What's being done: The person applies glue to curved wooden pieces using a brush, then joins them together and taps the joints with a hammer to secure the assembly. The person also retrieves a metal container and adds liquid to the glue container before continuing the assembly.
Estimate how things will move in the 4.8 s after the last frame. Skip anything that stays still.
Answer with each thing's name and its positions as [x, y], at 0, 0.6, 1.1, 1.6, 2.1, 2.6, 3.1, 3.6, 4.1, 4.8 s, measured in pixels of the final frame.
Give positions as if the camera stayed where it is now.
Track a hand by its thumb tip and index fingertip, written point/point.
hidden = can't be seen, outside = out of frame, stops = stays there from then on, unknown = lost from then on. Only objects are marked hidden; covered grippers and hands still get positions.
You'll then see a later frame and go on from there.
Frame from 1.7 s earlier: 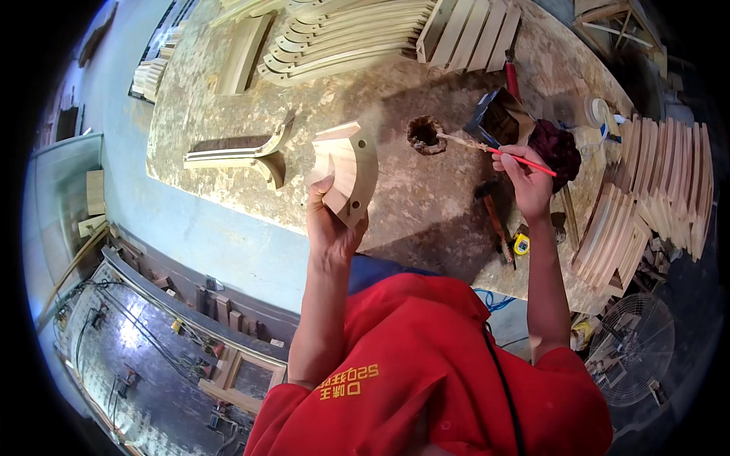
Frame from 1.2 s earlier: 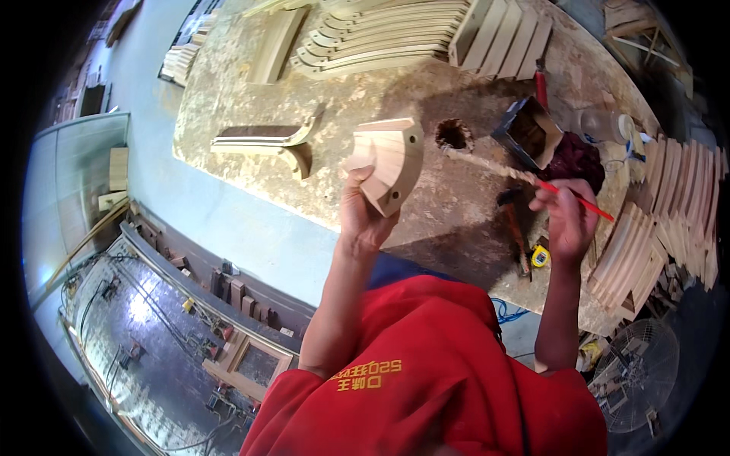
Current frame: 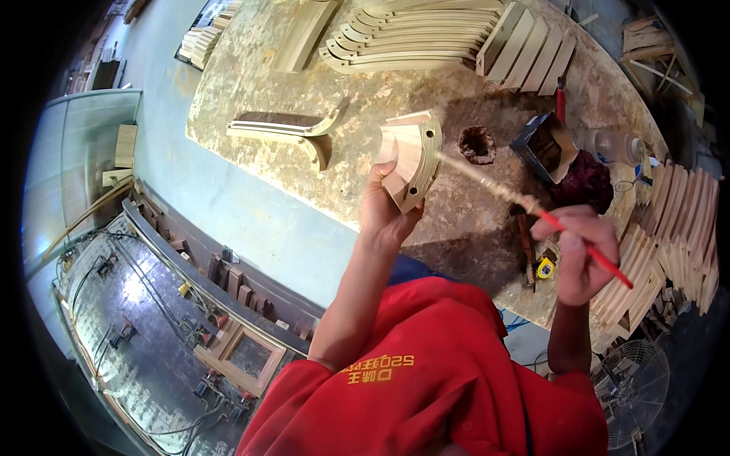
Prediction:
wide curved wooden panel with end holes: [408, 158] [407, 147] [408, 148] [408, 169] [407, 168] [411, 168] [414, 167] [404, 153] [404, 161] [397, 143]
red-handled glue brush: [536, 209] [517, 227] [504, 253] [540, 202] [552, 195] [564, 186] [561, 181] [518, 255] [557, 263] [510, 124]
left hand: [393, 160]/[408, 152] [390, 154]/[404, 145] [393, 153]/[406, 144] [391, 164]/[407, 155] [390, 164]/[411, 156] [394, 164]/[417, 156] [397, 163]/[418, 154] [391, 157]/[403, 146] [395, 165]/[400, 156] [393, 165]/[390, 149]
right hand: [568, 238]/[564, 227] [540, 257]/[542, 246] [533, 275]/[533, 270] [572, 202]/[568, 194] [580, 193]/[575, 186] [595, 185]/[594, 181] [603, 179]/[599, 178] [518, 286]/[532, 280] [571, 290]/[574, 284] [482, 180]/[496, 173]

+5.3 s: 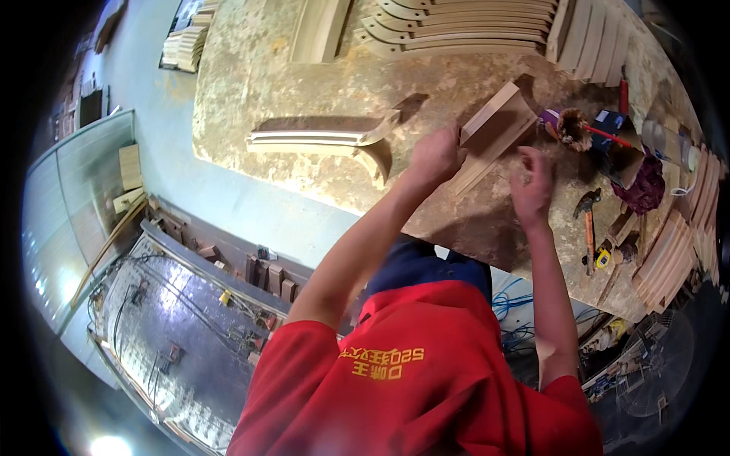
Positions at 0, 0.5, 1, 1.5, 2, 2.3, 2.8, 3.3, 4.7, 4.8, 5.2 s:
wide curved wooden panel with end holes: [493, 137] [499, 172] [563, 244] [587, 270] [560, 251] [349, 176] [518, 165] [523, 191] [526, 229] [524, 222] [523, 230]
long wooden leg with curved end: [325, 137] [336, 134] [428, 166] [423, 221] [423, 221] [423, 221] [423, 221] [423, 221] [423, 221] [423, 221] [413, 162]
long wooden leg with curved end: [322, 149] [333, 146] [410, 164] [422, 188] [432, 235] stops
wooden-handled mallet: [617, 268] [617, 268] [617, 268] [617, 268] [617, 268] [617, 268] [599, 289] [554, 255] [550, 264] stops
left hand: [463, 153]/[455, 137] [322, 149]/[326, 130] [398, 163]/[408, 146] [450, 183]/[456, 172] [528, 255]/[543, 229] [430, 216]/[432, 197] [526, 210]/[529, 190] [514, 221]/[521, 197] [508, 224]/[515, 201] [502, 218]/[509, 196] [395, 137]/[389, 121]
right hand: [516, 171]/[522, 149] [484, 179]/[476, 168] [557, 254]/[569, 241] [584, 276]/[600, 263] [551, 282]/[566, 267] [606, 268]/[618, 265] [581, 283]/[579, 283] [541, 255]/[557, 255] [509, 234]/[519, 229] [508, 232]/[518, 225] [508, 254]/[528, 243]

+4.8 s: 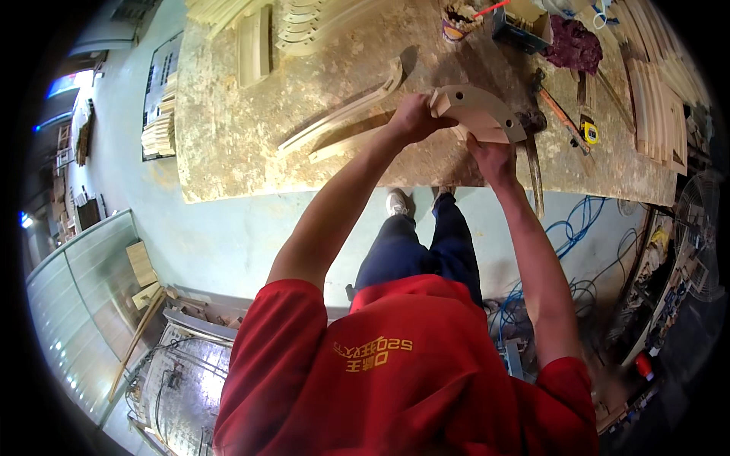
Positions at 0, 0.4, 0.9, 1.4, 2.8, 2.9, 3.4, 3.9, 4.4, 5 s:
wide curved wooden panel with end holes: [474, 116] [475, 119] [480, 141] stops
long wooden leg with curved end: [344, 111] [343, 104] [565, 399] [421, 116] [410, 153] [385, 151] [394, 149] [424, 124] [422, 133] [414, 139]
wooden-handled mallet: [533, 146] [533, 146] [533, 146] [535, 142] [572, 115] [591, 77] hidden [682, 163] [546, 107] [588, 134]
left hand: [453, 125]/[449, 106] [340, 116]/[331, 107] [343, 112]/[370, 31] [377, 109]/[348, 82] [393, 118]/[362, 105] [374, 115]/[345, 102] [382, 129]/[353, 117] [377, 129]/[352, 113] [380, 129]/[355, 111] [382, 128]/[361, 110]
right hand: [468, 136]/[472, 124] [480, 154]/[491, 132] [566, 78]/[582, 46] [537, 158]/[550, 151] [596, 215]/[583, 215] [613, 200]/[599, 212] [686, 278]/[652, 242] [608, 246]/[594, 243] [571, 200]/[572, 199] [579, 228]/[572, 224]

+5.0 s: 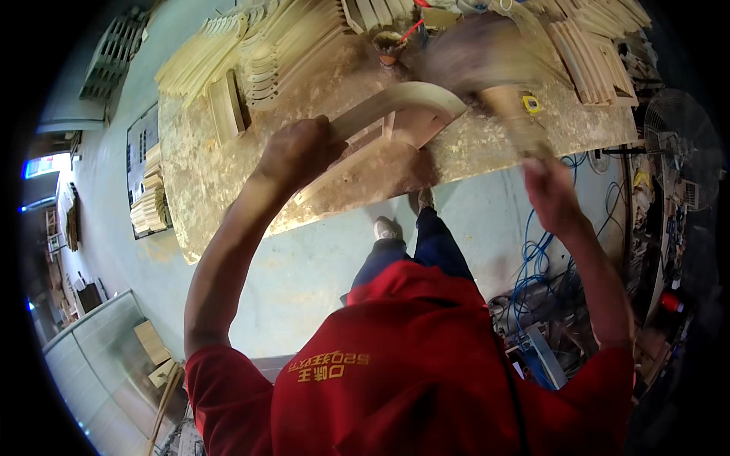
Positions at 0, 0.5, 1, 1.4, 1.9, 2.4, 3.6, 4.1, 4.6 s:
wide curved wooden panel with end holes: [417, 125] [417, 125] [425, 111] [434, 107] [419, 116] [415, 116] [331, 131] [353, 125] [345, 110]
long wooden leg with curved end: [356, 117] [353, 119] [358, 117] [375, 116] [375, 128] [376, 128] [298, 203] [312, 184] [309, 175]
long wooden leg with curved end: [350, 162] [350, 162] [369, 145] [367, 141] [364, 136] [360, 132] [419, 162] [425, 156] [420, 149]
wooden-handled mallet: [500, 89] [474, 73] [507, 107] [486, 123] stops
left hand: [343, 144]/[324, 135] [337, 146]/[315, 138] [352, 141]/[336, 125] [380, 131]/[368, 114] [371, 148]/[367, 121] [378, 148]/[378, 117] [297, 167]/[291, 168] [313, 163]/[302, 162] [323, 236]/[319, 238]
right hand: [521, 160]/[518, 164] [520, 146]/[515, 142] [519, 154]/[523, 160] [506, 152]/[510, 139] [424, 158]/[412, 118] [424, 161]/[412, 122] [396, 132]/[397, 123] [415, 132]/[428, 129] [455, 43]/[455, 47]

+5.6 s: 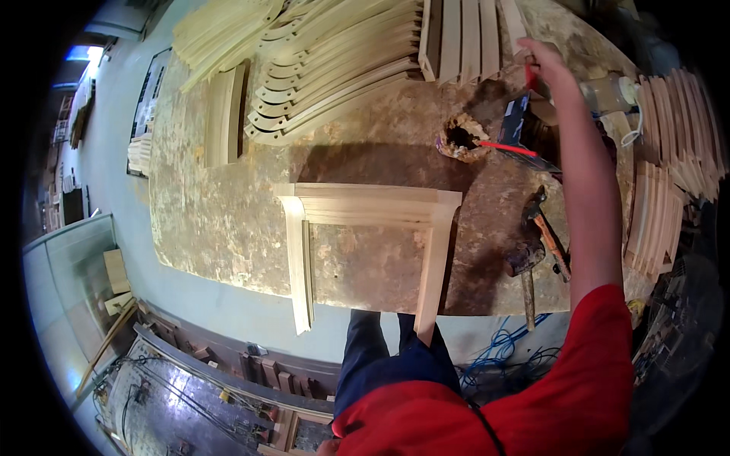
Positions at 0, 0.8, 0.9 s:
short wooden slat: [514, 25] [195, 355] [193, 357]
left hand: [339, 437]/[337, 428] [181, 336]/[193, 342] [179, 337]/[191, 343]
right hand: [518, 40]/[524, 50] [240, 382]/[236, 380] [237, 381]/[233, 380]

